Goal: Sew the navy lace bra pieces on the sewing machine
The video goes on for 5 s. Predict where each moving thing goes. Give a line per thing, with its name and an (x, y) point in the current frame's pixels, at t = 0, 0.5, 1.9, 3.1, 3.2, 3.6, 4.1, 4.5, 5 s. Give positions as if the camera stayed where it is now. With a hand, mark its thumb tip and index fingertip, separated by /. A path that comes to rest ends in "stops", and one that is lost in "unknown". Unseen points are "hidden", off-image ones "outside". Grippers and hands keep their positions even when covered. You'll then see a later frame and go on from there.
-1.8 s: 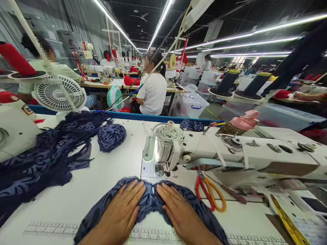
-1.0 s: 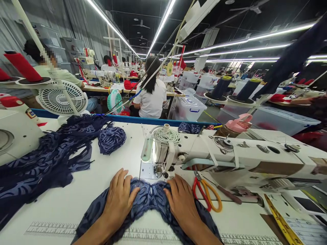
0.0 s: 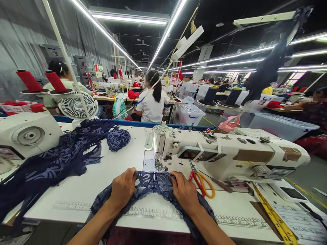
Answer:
navy lace bra with joined cups: (154, 184) (154, 185) (154, 184) (153, 185) (153, 184) (155, 183) (156, 185) (157, 191) (155, 194)
left hand: (134, 172)/(136, 173) (142, 178)/(151, 176) (136, 189)/(154, 184) (135, 190)/(154, 182) (136, 190)/(153, 182) (137, 188)/(151, 182) (150, 176)/(150, 168) (152, 181)/(156, 180) (153, 183)/(154, 186)
right hand: (174, 176)/(171, 174) (165, 179)/(159, 178) (160, 197)/(156, 178) (156, 191)/(153, 177) (158, 191)/(153, 177) (165, 192)/(159, 181) (165, 176)/(161, 172) (169, 181)/(165, 182) (160, 184)/(155, 183)

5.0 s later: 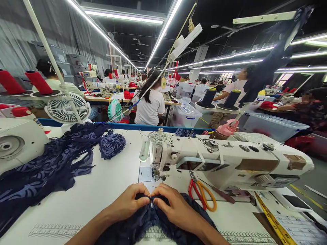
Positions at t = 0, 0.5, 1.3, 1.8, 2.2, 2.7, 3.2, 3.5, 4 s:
navy lace bra with joined cups: (152, 212) (152, 214) (153, 214) (154, 197) (138, 216) (145, 217) (146, 216) (145, 217) (148, 221)
left hand: (149, 200)/(150, 201) (149, 201)/(151, 201) (148, 200)/(150, 199) (141, 179)/(145, 182) (145, 197)/(143, 200) (149, 200)/(144, 201) (144, 205)/(142, 216) (143, 196)/(148, 197) (150, 205)/(149, 208)
right hand: (157, 200)/(152, 199) (157, 199)/(155, 201) (158, 199)/(156, 201) (161, 193)/(158, 196) unknown

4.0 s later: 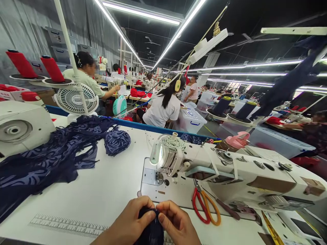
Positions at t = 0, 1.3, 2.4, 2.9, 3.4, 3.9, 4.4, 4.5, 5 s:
navy lace bra with joined cups: (152, 228) (144, 197) (139, 185) (139, 185) (141, 185) (140, 187) (140, 186) (140, 185) (141, 190)
left hand: (155, 212)/(154, 215) (152, 181)/(154, 182) (156, 183)/(158, 178) (156, 182)/(160, 178) (155, 182)/(160, 179) (153, 184)/(159, 179) (154, 184)/(159, 180) (154, 183)/(160, 179) (153, 184)/(159, 183)
right hand: (159, 213)/(157, 213) (159, 193)/(152, 185) (169, 189)/(160, 181) (169, 193)/(162, 188) (175, 189)/(169, 177) unknown

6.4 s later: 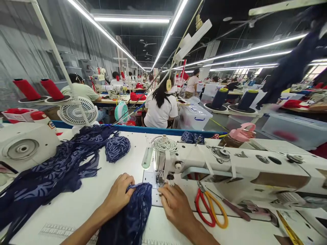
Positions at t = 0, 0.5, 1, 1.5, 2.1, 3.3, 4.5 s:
navy lace bra with joined cups: (134, 212) (148, 235) outside outside outside (155, 208) (157, 204)
left hand: (132, 186)/(133, 188) (149, 244)/(149, 230) (151, 233)/(155, 227) (161, 233)/(155, 231) (155, 219)/(154, 224) (156, 213)/(157, 202) (155, 210)/(156, 201)
right hand: (165, 194)/(157, 194) (159, 234)/(158, 235) (169, 236)/(176, 244) (168, 233)/(166, 229) (163, 222)/(161, 222) (163, 201)/(155, 196) (171, 197)/(161, 193)

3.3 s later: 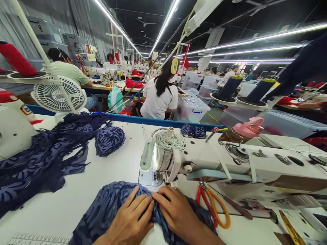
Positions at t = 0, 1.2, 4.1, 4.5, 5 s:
navy lace bra with joined cups: (153, 210) (156, 206) (158, 214) (156, 210) (144, 243)
left hand: (154, 217)/(155, 203) (153, 213)/(155, 202) (159, 221)/(160, 226) (148, 192)/(148, 187) (151, 211)/(154, 212)
right hand: (162, 202)/(153, 196) (172, 197)/(160, 193) (170, 199)/(160, 200) (169, 198)/(161, 192) outside

